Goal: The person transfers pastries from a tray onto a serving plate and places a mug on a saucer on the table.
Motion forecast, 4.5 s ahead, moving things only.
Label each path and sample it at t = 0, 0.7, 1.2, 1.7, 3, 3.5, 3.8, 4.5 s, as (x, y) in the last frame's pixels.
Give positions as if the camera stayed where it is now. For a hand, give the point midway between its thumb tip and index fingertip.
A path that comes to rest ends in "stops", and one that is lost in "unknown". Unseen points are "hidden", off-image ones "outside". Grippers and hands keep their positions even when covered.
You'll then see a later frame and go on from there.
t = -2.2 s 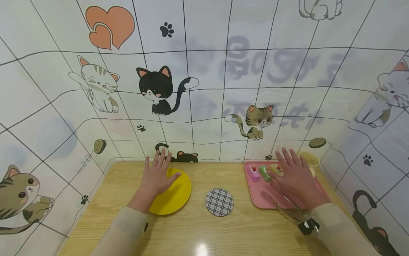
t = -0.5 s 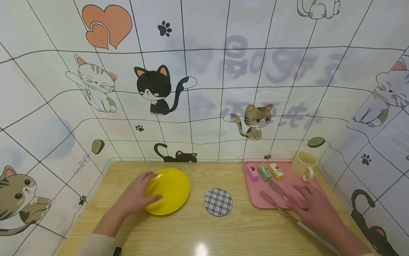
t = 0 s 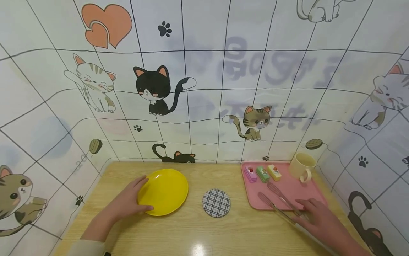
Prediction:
metal tongs: (293, 213) (295, 215) (294, 215) (295, 215) (283, 202) (277, 198) (275, 197) (273, 195)
right hand: (294, 210) (296, 219) (298, 221) (297, 218) (289, 209) (282, 204) stops

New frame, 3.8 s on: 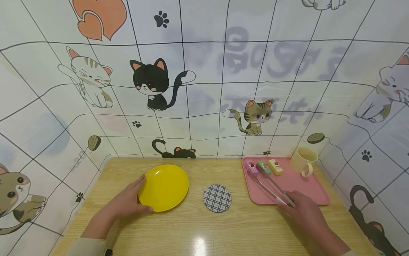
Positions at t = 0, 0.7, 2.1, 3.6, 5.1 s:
metal tongs: (277, 193) (275, 191) (264, 183) (225, 179) (198, 178)
pink cake slice: (252, 168) (253, 168) (236, 159) (194, 164) (168, 170)
right hand: (283, 200) (282, 202) (270, 191) (234, 183) (205, 181)

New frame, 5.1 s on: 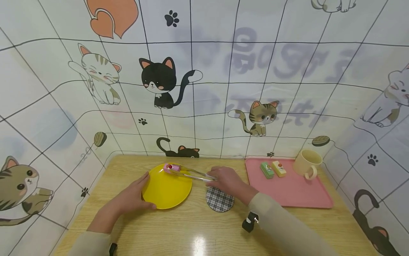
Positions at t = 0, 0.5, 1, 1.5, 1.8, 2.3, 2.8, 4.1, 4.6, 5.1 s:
metal tongs: (202, 177) (201, 177) (203, 177) (210, 176) (220, 178) (237, 183) (257, 186) (290, 192) stops
right hand: (208, 180) (207, 180) (208, 181) (216, 181) (227, 182) (246, 190) (266, 193) (299, 201) stops

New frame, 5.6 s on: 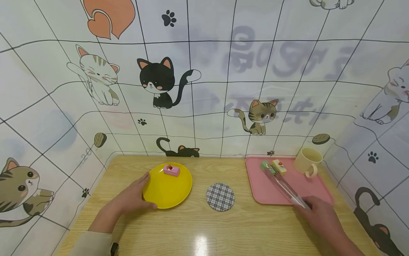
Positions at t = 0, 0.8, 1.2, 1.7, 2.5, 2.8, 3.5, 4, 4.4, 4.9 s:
metal tongs: (291, 194) (288, 191) (279, 189) (264, 186) (235, 187) (226, 191) (207, 194) (195, 195) (190, 191) (189, 190)
green cake slice: (268, 169) (263, 166) (253, 164) (237, 165) (206, 169) (198, 172) (178, 177) (166, 180) (164, 177) (163, 177)
right hand: (300, 203) (296, 201) (287, 198) (273, 197) (245, 195) (235, 197) (216, 201) (203, 202) (199, 199) (197, 196)

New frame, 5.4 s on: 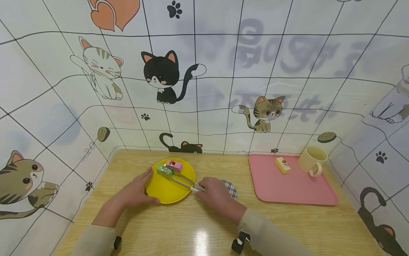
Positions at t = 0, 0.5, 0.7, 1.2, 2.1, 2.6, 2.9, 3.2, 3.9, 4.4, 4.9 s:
metal tongs: (191, 185) (191, 184) (191, 185) (199, 185) (251, 181) (284, 180) (298, 181) (301, 185) (305, 190) (304, 191) (301, 191)
right hand: (198, 193) (199, 193) (200, 192) (207, 192) (259, 189) (290, 188) (304, 190) (308, 192) (313, 200) (312, 201) (310, 201)

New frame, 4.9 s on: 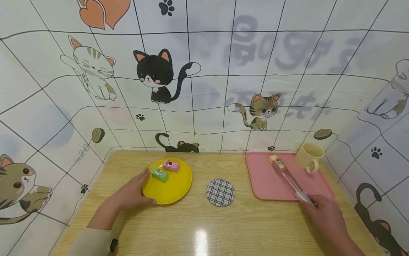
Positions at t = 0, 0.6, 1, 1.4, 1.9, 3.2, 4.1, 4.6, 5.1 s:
metal tongs: (298, 188) (295, 186) (288, 185) (274, 187) (255, 185) (215, 186) (200, 188) (196, 187) (196, 187)
yellow cake slice: (277, 163) (274, 159) (264, 160) (246, 163) (225, 168) (185, 178) (169, 186) (166, 187) (166, 186)
right hand: (307, 198) (305, 197) (297, 197) (284, 196) (266, 196) (231, 189) (213, 190) (210, 190) (209, 190)

